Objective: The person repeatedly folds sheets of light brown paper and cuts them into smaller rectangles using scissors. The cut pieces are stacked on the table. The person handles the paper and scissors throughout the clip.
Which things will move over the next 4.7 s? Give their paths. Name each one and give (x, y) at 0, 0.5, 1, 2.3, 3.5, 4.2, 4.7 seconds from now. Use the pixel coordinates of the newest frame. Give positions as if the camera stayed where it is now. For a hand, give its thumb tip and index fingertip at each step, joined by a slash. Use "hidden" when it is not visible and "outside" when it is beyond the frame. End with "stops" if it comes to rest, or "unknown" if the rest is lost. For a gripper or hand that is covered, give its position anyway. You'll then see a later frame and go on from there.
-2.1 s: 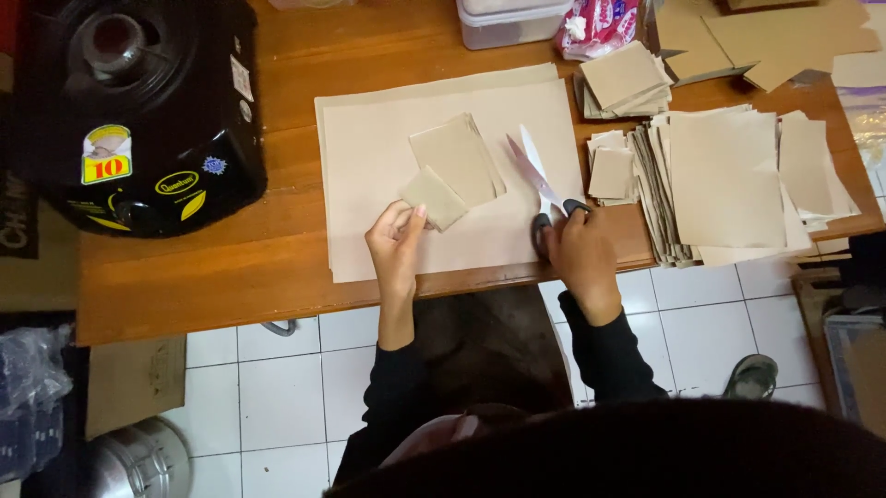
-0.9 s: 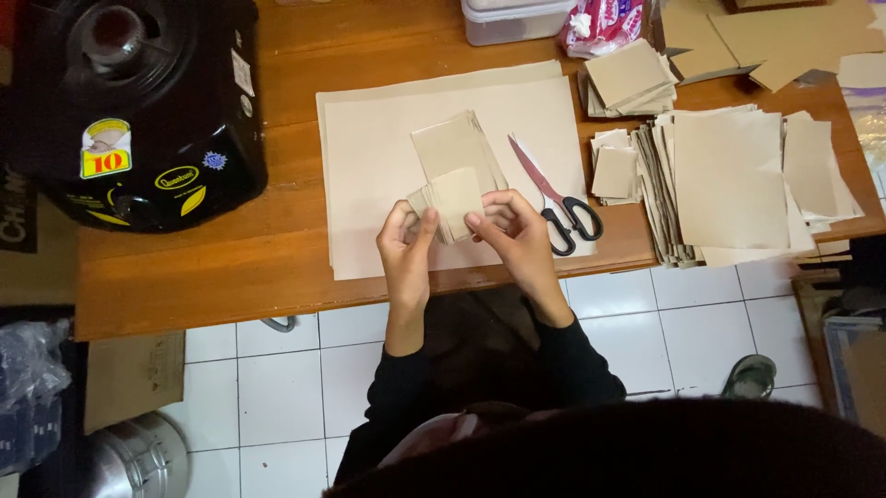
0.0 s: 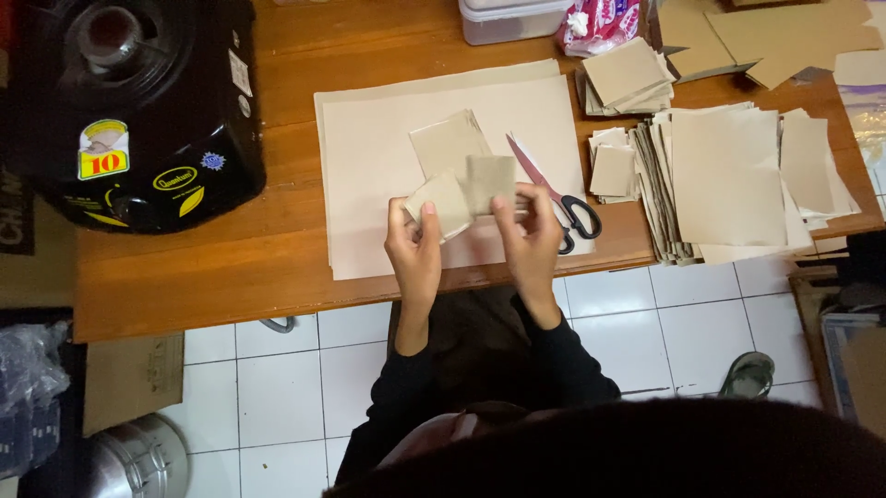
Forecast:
left hand: (425, 207)/(426, 213) (431, 208)/(435, 200) (455, 211)/(439, 202) (448, 205)/(437, 182) (456, 211)/(435, 187) (450, 210)/(430, 187) (443, 212)/(449, 201)
right hand: (499, 198)/(507, 189) (459, 227)/(467, 217) (477, 217)/(495, 187) (480, 211)/(495, 199) (486, 210)/(497, 196) (486, 203)/(496, 188) (463, 211)/(463, 190)

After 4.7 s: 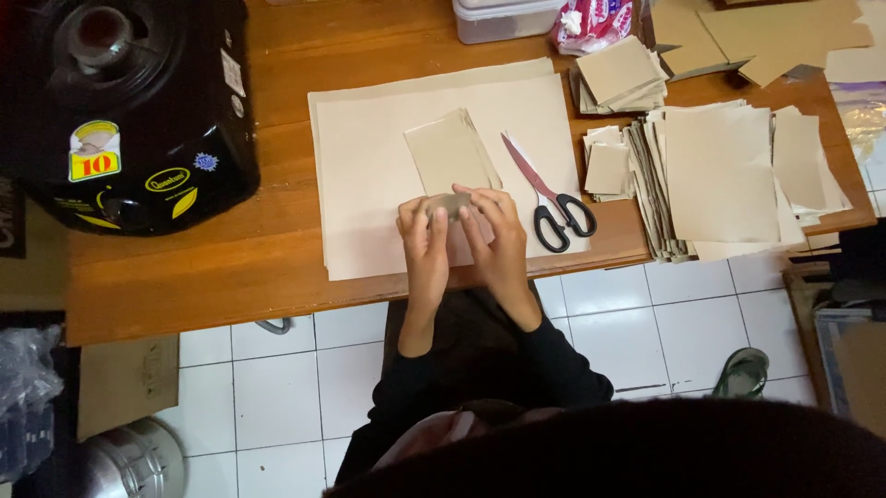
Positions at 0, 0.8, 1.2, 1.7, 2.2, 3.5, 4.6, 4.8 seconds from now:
stack of small brown paper pieces: (446, 208) (451, 240) (571, 180) (616, 161) (612, 169) stops
stack of medium brown paper sheets: (451, 158) (451, 158) (451, 158) (451, 158) (456, 163) (456, 183) (457, 190) (458, 190)
left hand: (439, 210)/(446, 199) (435, 233)/(429, 212) (514, 216)/(511, 188) (614, 169)/(586, 154) (434, 193)/(404, 174) (425, 190)/(429, 183) (436, 202)/(432, 189) (427, 201)/(425, 189)
right hand: (460, 209)/(459, 188) (467, 232)/(464, 223) (587, 201)/(592, 183) (632, 173)/(641, 161) (495, 182)/(506, 163) (487, 191)/(491, 173) (489, 198)/(490, 184) (492, 198)/(490, 197)

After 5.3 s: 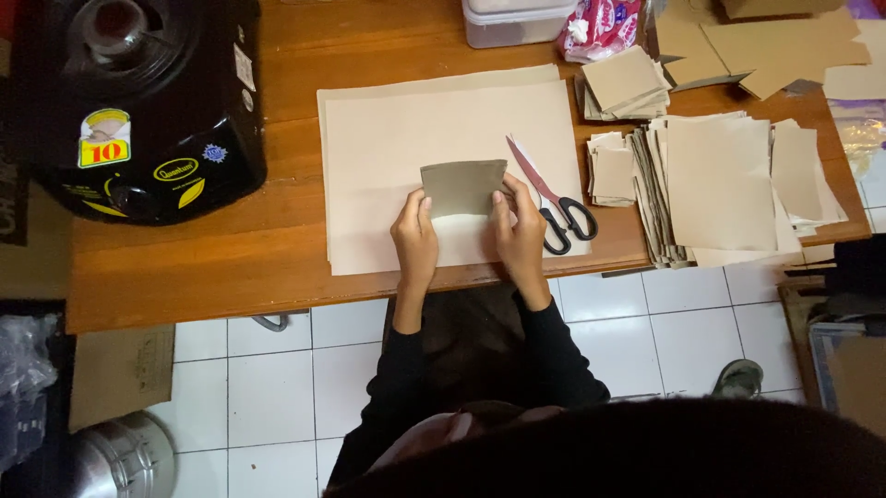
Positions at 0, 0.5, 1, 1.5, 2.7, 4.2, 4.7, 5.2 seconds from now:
black-handled scissors: (548, 195) (548, 195) (548, 195) (548, 195) (548, 195) (548, 195) (550, 195) (529, 197)
stack of medium brown paper sheets: (464, 187) (465, 207) (479, 170) (445, 189) (462, 209) (446, 205) (447, 200) (410, 193)
left hand: (424, 201)/(431, 194) (424, 203)/(435, 194) (436, 213)/(436, 193) (430, 213)/(427, 197) (437, 222)/(446, 214) (457, 212)/(449, 223) (459, 202)/(462, 208) (418, 192)/(418, 181)
right hand: (502, 194)/(500, 174) (495, 203)/(501, 184) (517, 192)/(521, 186) (488, 210)/(475, 199) (489, 193)/(488, 166) (475, 215)/(471, 227) (551, 240)/(576, 217) (530, 238)/(550, 222)

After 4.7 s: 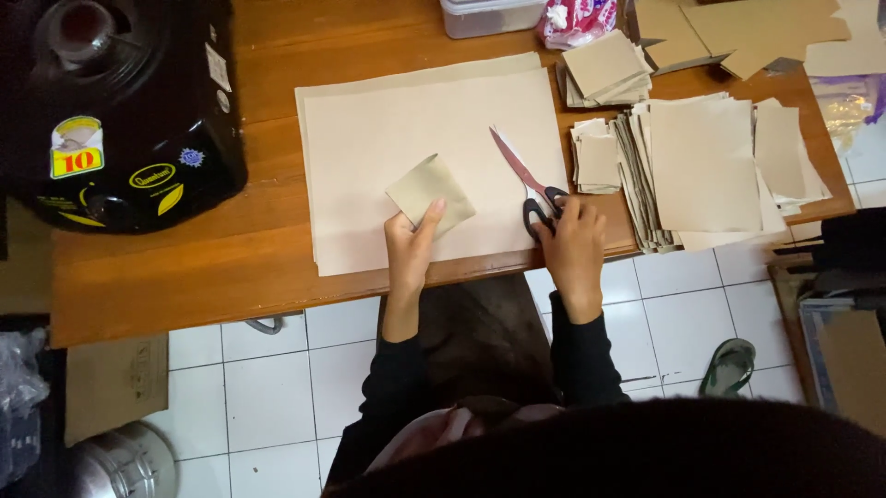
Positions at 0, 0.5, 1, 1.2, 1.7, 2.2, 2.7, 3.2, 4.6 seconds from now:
black-handled scissors: (534, 185) (513, 191) (444, 268) (446, 268) (467, 262) (469, 252) (434, 255) (453, 248) (456, 245)
stack of medium brown paper sheets: (431, 195) (392, 190) (360, 187) (359, 187) (380, 186) (401, 193) (389, 200) (395, 196) (395, 195)
left hand: (442, 197)/(445, 203) (399, 188)/(399, 178) (365, 173)/(372, 168) (363, 171)/(370, 172) (395, 179)/(392, 180) (406, 207)/(407, 201) (397, 214)/(399, 208) (400, 212)/(401, 204) (396, 212)/(394, 208)
right hand: (538, 230)/(562, 207) (516, 229)/(535, 213) (477, 302)/(462, 306) (478, 300)/(461, 306) (477, 289)/(462, 305) (495, 274)/(454, 299) (470, 269)/(441, 302) (463, 272)/(454, 295) (456, 270)/(470, 301)

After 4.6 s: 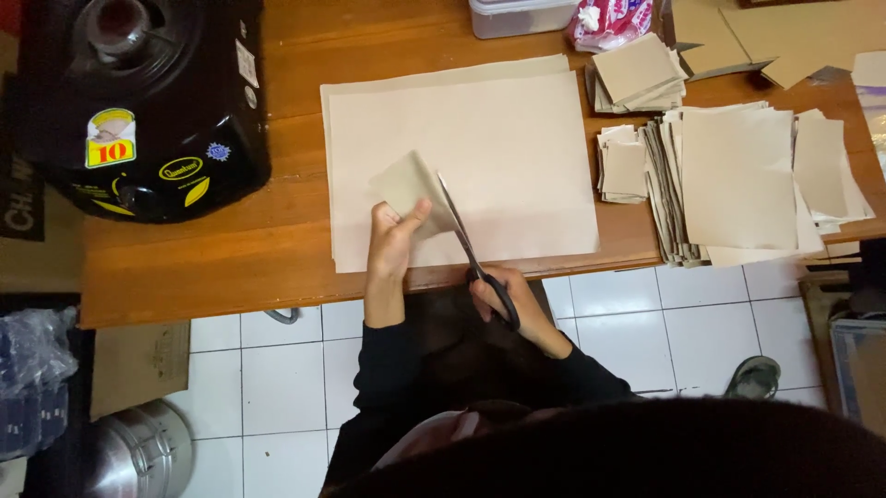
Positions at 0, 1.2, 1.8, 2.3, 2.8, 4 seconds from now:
black-handled scissors: (469, 253) (459, 219) (464, 215) (522, 204) (523, 196) (523, 196)
stack of medium brown paper sheets: (413, 195) (436, 203) (438, 207) (397, 198) (430, 188) (463, 183)
left hand: (413, 213)/(411, 209) (441, 220)/(440, 220) (451, 221)/(448, 220) (404, 208)/(401, 207) (447, 194)/(437, 191) (449, 196)/(442, 177)
right hand: (469, 276)/(481, 308) (464, 243)/(469, 284) (470, 240)/(473, 280) (550, 234)/(563, 203) (462, 218)/(470, 188) (484, 202)/(500, 190)

